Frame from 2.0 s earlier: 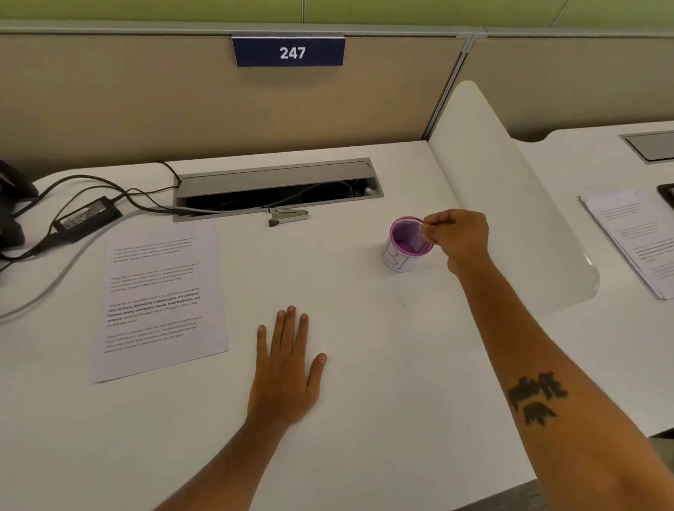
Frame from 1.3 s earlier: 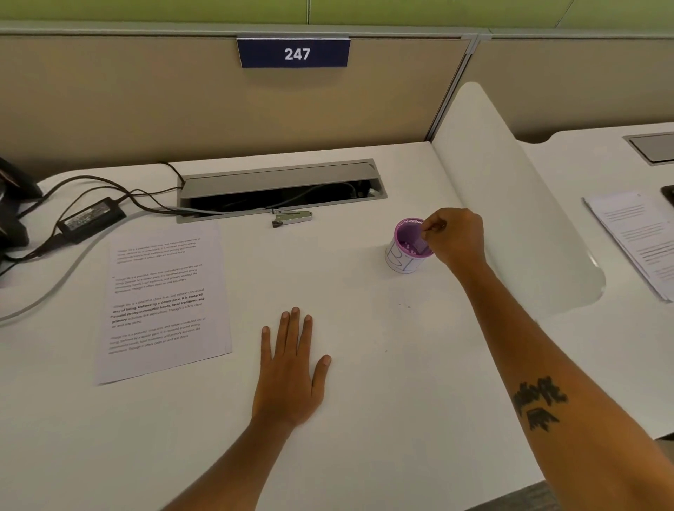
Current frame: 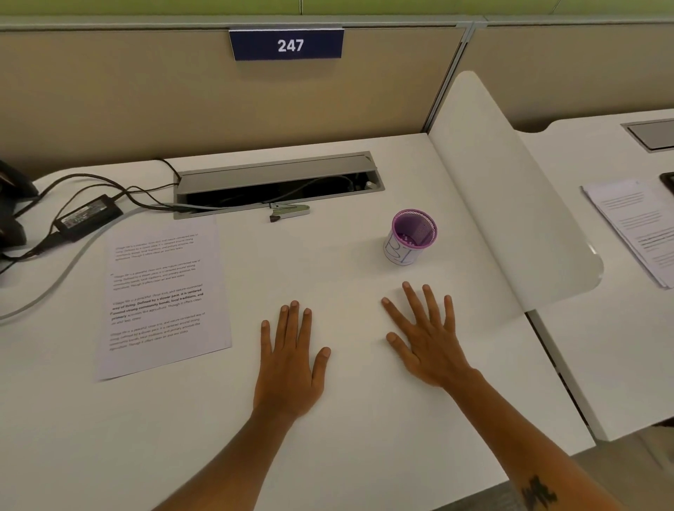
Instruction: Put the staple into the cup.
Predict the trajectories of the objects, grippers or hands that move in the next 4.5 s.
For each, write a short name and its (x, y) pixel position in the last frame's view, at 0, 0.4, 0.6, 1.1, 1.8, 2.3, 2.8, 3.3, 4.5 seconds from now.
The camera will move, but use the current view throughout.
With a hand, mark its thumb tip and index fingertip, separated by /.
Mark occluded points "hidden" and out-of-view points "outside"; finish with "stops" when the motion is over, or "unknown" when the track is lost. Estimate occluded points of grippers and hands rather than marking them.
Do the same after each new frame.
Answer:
small metal staple: (407, 297) (407, 297) (407, 297) (407, 297) hidden hidden hidden hidden (391, 290)
right hand: (392, 335)/(392, 302) (396, 342)/(426, 308) (382, 335)/(424, 310) (392, 311)/(426, 288) (393, 317)/(409, 287) (390, 312)/(402, 293) (396, 294)/(402, 289) (390, 295)/(399, 292) (406, 290)/(400, 297)

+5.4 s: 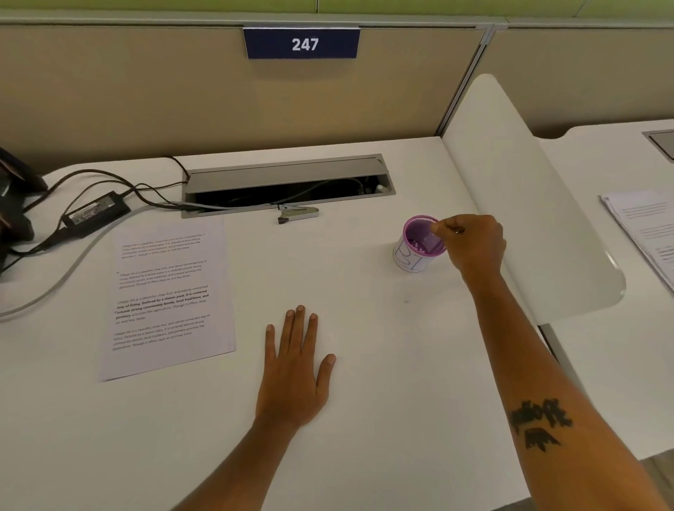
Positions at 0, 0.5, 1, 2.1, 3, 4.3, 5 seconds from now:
small metal staple: (406, 301) (406, 301) (406, 301) (402, 300) (441, 246) hidden hidden
right hand: (437, 223)/(439, 229) (443, 230)/(441, 228) (413, 312)/(416, 306) (408, 306)/(410, 305) (451, 244)/(445, 253) (417, 297)/(416, 299) (410, 308)/(407, 309)

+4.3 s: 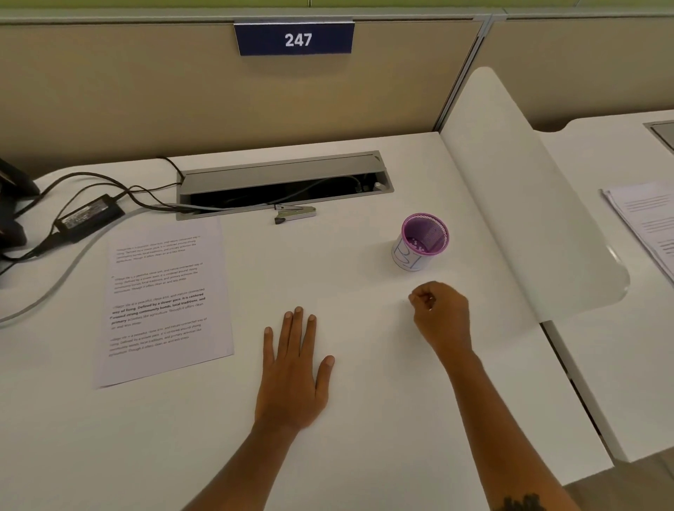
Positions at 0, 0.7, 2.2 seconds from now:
small metal staple: hidden (400, 300) (432, 229)
right hand: (417, 297)/(415, 298) (410, 307)/(407, 308) (448, 231)/(439, 231)

